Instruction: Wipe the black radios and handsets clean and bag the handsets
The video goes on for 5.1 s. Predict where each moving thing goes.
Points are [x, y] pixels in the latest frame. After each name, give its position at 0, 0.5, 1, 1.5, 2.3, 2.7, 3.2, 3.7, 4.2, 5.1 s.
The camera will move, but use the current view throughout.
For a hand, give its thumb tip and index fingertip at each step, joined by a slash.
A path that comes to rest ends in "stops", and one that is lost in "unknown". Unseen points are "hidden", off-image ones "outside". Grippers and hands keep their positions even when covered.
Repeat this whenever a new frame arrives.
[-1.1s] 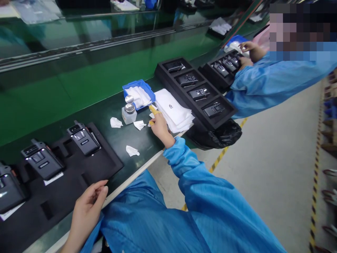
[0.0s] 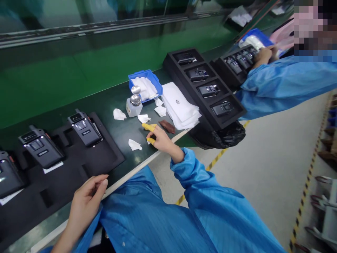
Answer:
white cleaning wipe: [120, 115] [120, 115] [120, 115] [120, 115] [120, 115] [120, 115] [116, 116] [135, 102] [85, 122] [81, 117]
left hand: [108, 180]/[108, 178] [103, 182]/[104, 179] [93, 164]/[99, 160] [103, 154]/[102, 142] [101, 161]/[104, 154] [103, 163]/[109, 159] [101, 163]/[106, 160] [105, 156]/[107, 144] stops
right hand: [149, 139]/[144, 138] [150, 135]/[151, 119] [139, 130]/[135, 125] [128, 123]/[125, 121] [145, 128]/[142, 127] [133, 142]/[132, 138] [124, 117]/[122, 118] [134, 106]/[134, 109] [88, 125]/[90, 127] [83, 121]/[87, 126]

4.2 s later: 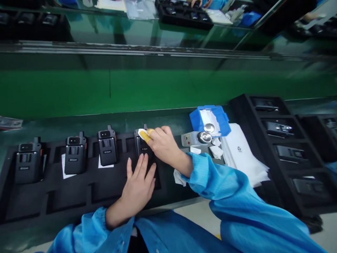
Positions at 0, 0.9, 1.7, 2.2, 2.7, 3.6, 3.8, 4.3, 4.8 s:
white cleaning wipe: [141, 132] [142, 128] [138, 133] [152, 129] [146, 128] [152, 141] [141, 148] [141, 146] [172, 143]
right hand: [148, 140]/[145, 140] [147, 136]/[145, 139] [146, 138]/[142, 136] [159, 134]/[157, 139] [152, 135]/[149, 139] [158, 149]/[155, 150] [148, 156]/[148, 158] [147, 155]/[147, 159] [184, 153]/[178, 155]

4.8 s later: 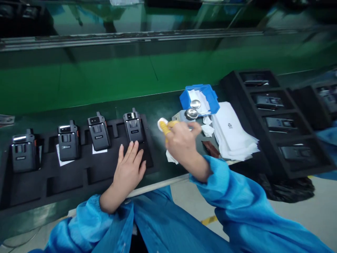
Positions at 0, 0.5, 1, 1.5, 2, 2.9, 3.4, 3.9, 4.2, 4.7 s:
white cleaning wipe: [162, 124] [191, 113] [111, 118] [98, 121] [99, 118] [100, 120] [92, 119] [102, 117] [99, 120] [93, 119]
left hand: [143, 159]/[143, 150] [134, 165]/[138, 162] [110, 161]/[113, 152] stops
right hand: [172, 130]/[167, 134] [203, 122]/[193, 122] [119, 121]/[115, 122] [101, 126]/[103, 128] [102, 124]/[103, 126] [106, 125]/[107, 128] [96, 125]/[99, 128] [107, 123]/[109, 127] [105, 124]/[108, 127] [99, 122]/[102, 125]

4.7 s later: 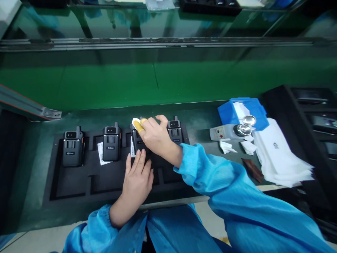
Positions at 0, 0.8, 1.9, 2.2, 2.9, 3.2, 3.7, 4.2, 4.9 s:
white cleaning wipe: [135, 122] [137, 141] [154, 141] [136, 140] [286, 125] [242, 127] [118, 128] [107, 129] [110, 129]
left hand: [149, 168]/[151, 160] [147, 171]/[149, 160] [147, 171]/[148, 162] [147, 170]/[149, 160] [124, 171]/[125, 158] [121, 169]/[117, 155] [121, 171]/[120, 160] stops
right hand: [142, 127]/[141, 129] [143, 148]/[145, 152] [158, 147]/[155, 150] [141, 148]/[143, 150] [278, 140]/[263, 136] [255, 140]/[242, 137] [125, 133]/[122, 132] [112, 134]/[113, 135] [116, 134]/[117, 135]

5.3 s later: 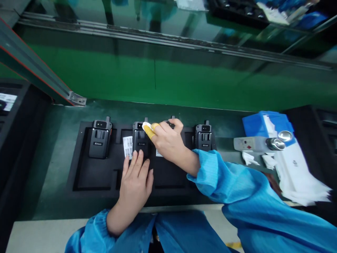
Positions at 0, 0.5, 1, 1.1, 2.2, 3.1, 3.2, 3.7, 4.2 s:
white cleaning wipe: [146, 126] [144, 122] [156, 128] [148, 135] [150, 174] stops
left hand: [148, 169]/[150, 160] [149, 170]/[150, 159] [148, 172]/[150, 164] [147, 173]/[149, 164] [140, 152]/[141, 149] [142, 152]/[145, 146] stops
right hand: [151, 132]/[149, 135] [149, 131]/[145, 133] [160, 136]/[156, 137] [153, 142]/[149, 142] [160, 181]/[154, 182] [160, 183]/[152, 182] [160, 183]/[152, 181] [161, 183]/[155, 185] [161, 183]/[156, 185]

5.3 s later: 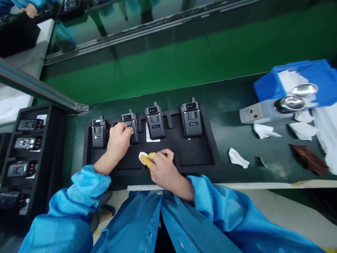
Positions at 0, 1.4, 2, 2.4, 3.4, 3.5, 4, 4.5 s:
white cleaning wipe: [143, 157] hidden [142, 158] [143, 137] [136, 131] [141, 132] [110, 120] [104, 123]
left hand: [131, 130]/[133, 132] [267, 157]/[270, 159] [257, 124]/[252, 110] [129, 158]/[132, 151] [135, 156]/[137, 145] [136, 156]/[137, 145] [107, 156]/[101, 146] [109, 155]/[102, 142]

